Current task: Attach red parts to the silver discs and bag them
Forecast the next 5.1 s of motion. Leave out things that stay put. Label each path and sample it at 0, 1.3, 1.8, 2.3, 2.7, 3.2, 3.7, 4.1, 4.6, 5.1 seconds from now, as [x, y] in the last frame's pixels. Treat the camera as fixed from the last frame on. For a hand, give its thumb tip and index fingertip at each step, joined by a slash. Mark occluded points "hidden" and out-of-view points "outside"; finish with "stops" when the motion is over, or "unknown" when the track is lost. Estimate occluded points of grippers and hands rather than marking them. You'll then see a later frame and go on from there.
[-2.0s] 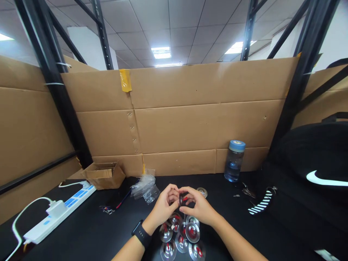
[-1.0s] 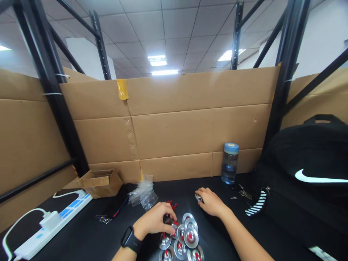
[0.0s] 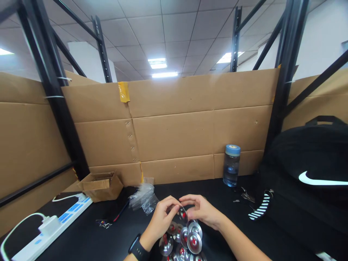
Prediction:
silver disc: [183, 215] [180, 213] [200, 197] [200, 201] [201, 201] hidden hidden hidden hidden hidden
silver disc: hidden hidden [172, 227] [172, 230] [177, 209] [196, 198] [202, 200] [202, 200] [202, 200] hidden
silver disc: [194, 242] [194, 242] [194, 242] [194, 242] [194, 242] [194, 242] [194, 241] [190, 228] [184, 209] [193, 196]
left hand: [180, 205]/[182, 209] [173, 217]/[176, 217] [171, 217]/[171, 214] [174, 231]/[176, 231] [176, 206]/[177, 207] [170, 210]/[173, 211] [172, 211]/[175, 212] [174, 213]/[177, 214] [183, 212]/[183, 207] [172, 203]/[173, 204]
right hand: [187, 220]/[180, 203] [184, 224]/[177, 207] [202, 203]/[197, 196] [199, 207]/[194, 198] [179, 218]/[176, 200] [199, 204]/[193, 193] [198, 235]/[184, 217] [192, 228]/[188, 223] [183, 205]/[188, 207] [190, 205]/[193, 199]

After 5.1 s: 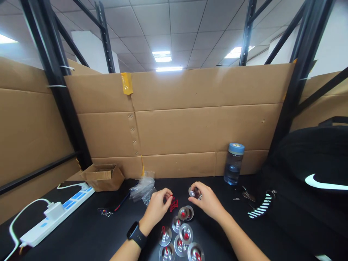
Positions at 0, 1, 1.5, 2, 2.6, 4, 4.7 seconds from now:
silver disc: [193, 192] [199, 197] hidden hidden hidden hidden hidden
silver disc: [184, 213] [185, 215] [184, 206] [201, 196] [202, 196] hidden hidden
silver disc: [189, 212] [189, 212] [189, 212] [189, 212] [184, 210] [201, 197] [203, 197]
silver disc: [177, 224] [177, 224] [177, 224] [177, 224] [177, 224] [178, 222] [179, 212]
left hand: [172, 198]/[173, 199] [183, 214]/[187, 217] [183, 205]/[186, 208] [171, 203]/[174, 202] [176, 204]/[179, 207] [183, 230]/[186, 227] [182, 209]/[181, 206]
right hand: [190, 200]/[193, 195] [197, 201]/[192, 192] [184, 220]/[180, 200] [200, 203]/[198, 195] [188, 216]/[184, 217] [202, 192]/[199, 190] [181, 222]/[180, 213]

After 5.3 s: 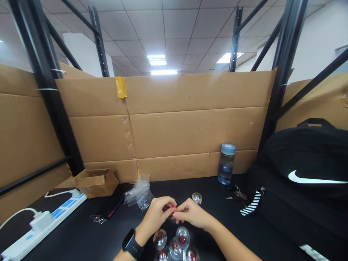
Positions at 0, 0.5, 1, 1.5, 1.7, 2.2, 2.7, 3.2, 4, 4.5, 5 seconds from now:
silver disc: [175, 214] [177, 205] [194, 193] [197, 197] [197, 197] [196, 197] [196, 197] [196, 197] hidden hidden hidden
silver disc: [182, 236] [182, 236] [182, 236] [183, 239] [183, 237] [185, 236] [174, 207] [177, 203] [196, 195] stops
silver disc: [160, 239] [160, 239] [160, 239] [160, 239] [160, 239] [160, 239] [160, 239] [160, 239] [160, 239] [161, 236] [173, 210]
left hand: [175, 207]/[176, 206] [173, 206]/[175, 207] [163, 208]/[164, 208] [182, 238]/[185, 234] [180, 235]/[184, 237] [186, 240]/[185, 240] [174, 201]/[175, 207] [177, 205]/[177, 203] [165, 213]/[168, 211] [163, 236]/[163, 233] [173, 206]/[173, 205]
right hand: [174, 216]/[174, 222] [177, 206]/[175, 197] [194, 198]/[191, 193] [197, 202]/[195, 197] [196, 200]/[194, 195] [191, 200]/[188, 194] [174, 216]/[172, 201] [174, 212]/[171, 197] [197, 198]/[194, 191] [198, 204]/[194, 195] [173, 222]/[172, 210]

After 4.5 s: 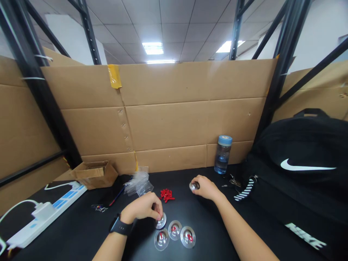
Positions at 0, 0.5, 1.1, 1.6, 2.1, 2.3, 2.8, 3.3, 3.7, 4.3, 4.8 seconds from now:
silver disc: [160, 220] [172, 197] [175, 183] [173, 191] [193, 184] [193, 185] [193, 185] hidden hidden hidden hidden
silver disc: [162, 239] [162, 239] [162, 239] [162, 239] [162, 239] [162, 239] [161, 241] [176, 195] [175, 188] [178, 191] [185, 183]
left hand: [162, 220]/[162, 218] [171, 194]/[172, 193] [169, 190]/[169, 191] [169, 195]/[170, 196] [163, 194]/[164, 195] [164, 202]/[163, 203] [162, 235]/[160, 236] [177, 192]/[177, 194] [171, 184]/[172, 184] [175, 193]/[176, 192] [167, 192]/[169, 191]
right hand: [195, 192]/[192, 184] [172, 208]/[170, 197] [175, 189]/[176, 181] [172, 198]/[172, 187] [194, 190]/[192, 184] [194, 190]/[192, 184] [190, 190]/[188, 181] [175, 202]/[175, 193] [175, 194]/[177, 188] [176, 200]/[175, 185] [183, 190]/[181, 178]

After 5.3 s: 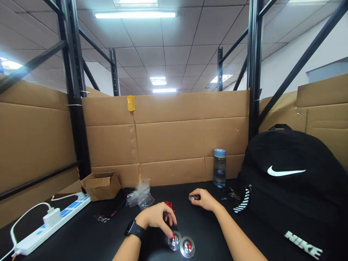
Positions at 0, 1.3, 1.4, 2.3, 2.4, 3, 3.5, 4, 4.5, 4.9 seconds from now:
silver disc: [175, 240] [173, 207] [175, 205] [176, 198] [175, 200] [177, 199] [193, 197] stops
silver disc: [187, 246] [187, 246] [187, 246] [187, 246] [187, 246] [187, 246] [187, 246] [189, 252] [190, 251] [179, 210]
small red plastic part: [189, 246] [189, 246] [189, 246] [189, 246] [189, 246] [189, 246] [189, 246] [190, 249] [192, 246] [178, 204]
left hand: [173, 238]/[175, 225] [175, 205]/[177, 198] [175, 203]/[178, 197] [175, 201]/[172, 198] [174, 202]/[172, 199] [172, 207]/[173, 204] [164, 208]/[168, 207] [186, 257]/[192, 244] [191, 245]/[193, 245] [177, 204]/[179, 206]
right hand: [193, 203]/[189, 196] [175, 217]/[172, 206] [176, 215]/[172, 204] [175, 207]/[175, 195] [175, 209]/[175, 196] [180, 210]/[177, 197] [196, 204]/[192, 197] [195, 203]/[192, 196] [188, 202]/[185, 196] [181, 219]/[175, 209]

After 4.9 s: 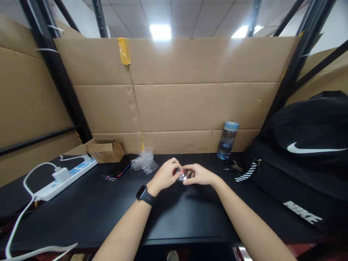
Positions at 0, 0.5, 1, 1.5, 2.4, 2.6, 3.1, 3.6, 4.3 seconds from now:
silver disc: [183, 176] [183, 174] [183, 169] [185, 164] [187, 161] [192, 158] [197, 166] stops
small red plastic part: [182, 171] [180, 170] [184, 166] [188, 163] [182, 163] [178, 164] hidden hidden hidden
left hand: [182, 172]/[184, 173] [181, 170]/[182, 171] [175, 164]/[177, 163] [185, 166]/[185, 166] [178, 162]/[178, 166] [174, 163]/[175, 166] [163, 171]/[165, 167] [158, 174]/[161, 167] [174, 177]/[174, 167]
right hand: [185, 184]/[180, 175] [179, 180]/[179, 177] [180, 176]/[182, 166] [182, 173]/[183, 161] [184, 170]/[182, 156] [189, 165]/[188, 155] [196, 172]/[194, 164] stops

